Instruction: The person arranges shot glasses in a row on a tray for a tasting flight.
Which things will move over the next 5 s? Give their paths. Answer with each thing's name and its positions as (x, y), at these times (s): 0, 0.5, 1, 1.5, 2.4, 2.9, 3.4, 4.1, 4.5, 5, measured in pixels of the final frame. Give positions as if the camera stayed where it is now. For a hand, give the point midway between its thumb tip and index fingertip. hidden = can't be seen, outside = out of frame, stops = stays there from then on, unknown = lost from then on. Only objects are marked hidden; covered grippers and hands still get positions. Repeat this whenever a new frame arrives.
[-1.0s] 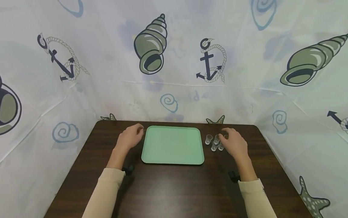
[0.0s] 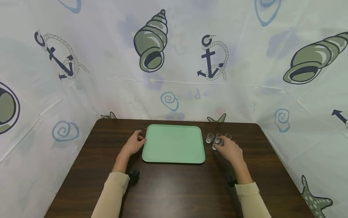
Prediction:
clear shot glass: (216, 145) (215, 146) (214, 147) (215, 146) (203, 143) (191, 142) (178, 140) (164, 139) (159, 140) (158, 140)
right hand: (211, 142) (210, 143) (208, 145) (208, 144) (195, 140) (182, 138) (170, 136) (157, 137) (153, 138) (152, 138)

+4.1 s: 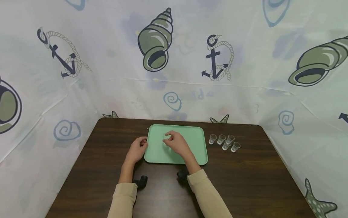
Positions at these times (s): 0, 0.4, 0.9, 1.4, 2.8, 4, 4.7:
clear shot glass: (167, 140) (162, 140) stops
right hand: (159, 138) (156, 139) (154, 139) (157, 139) (198, 133) (207, 136) (207, 138)

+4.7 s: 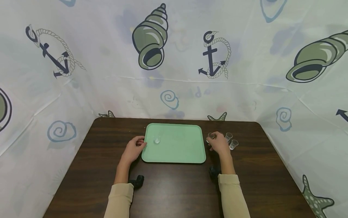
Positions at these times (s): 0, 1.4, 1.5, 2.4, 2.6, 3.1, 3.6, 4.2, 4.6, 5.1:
clear shot glass: (210, 137) (202, 136) (198, 137) (182, 138) (178, 140) (172, 140) (166, 139) stops
right hand: (205, 137) (195, 133) (192, 134) (174, 136) (171, 137) (165, 137) (159, 138) (158, 137) (162, 137) (182, 133)

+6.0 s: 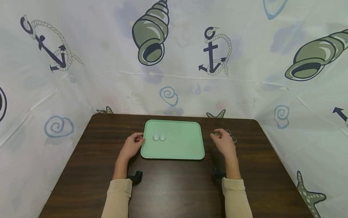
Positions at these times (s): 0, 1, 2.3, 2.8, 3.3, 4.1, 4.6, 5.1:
clear shot glass: (223, 140) (223, 140) (222, 141) (222, 141) (217, 138) (196, 134) (185, 135) (180, 136)
right hand: (208, 132) (220, 135) (217, 139) (217, 138) (212, 134) (188, 130) (178, 132) (172, 133)

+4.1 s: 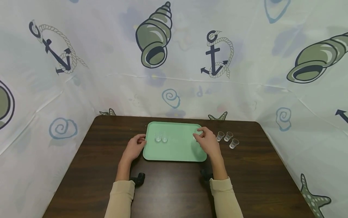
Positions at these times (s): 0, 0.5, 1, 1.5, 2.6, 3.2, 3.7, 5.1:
clear shot glass: (198, 136) (187, 137) (182, 138) (174, 138) (172, 138) stops
right hand: (190, 132) (180, 134) (174, 135) (167, 136) (165, 136) (172, 136) (181, 133) (214, 132)

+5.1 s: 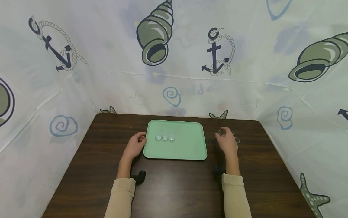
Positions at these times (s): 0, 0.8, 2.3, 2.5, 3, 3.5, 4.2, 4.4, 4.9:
clear shot glass: (221, 134) (219, 135) (204, 133) (199, 135) (188, 136) (181, 137) stops
right hand: (214, 130) (215, 132) (198, 129) (192, 130) (181, 131) (174, 134) (173, 134) (173, 134) (184, 132)

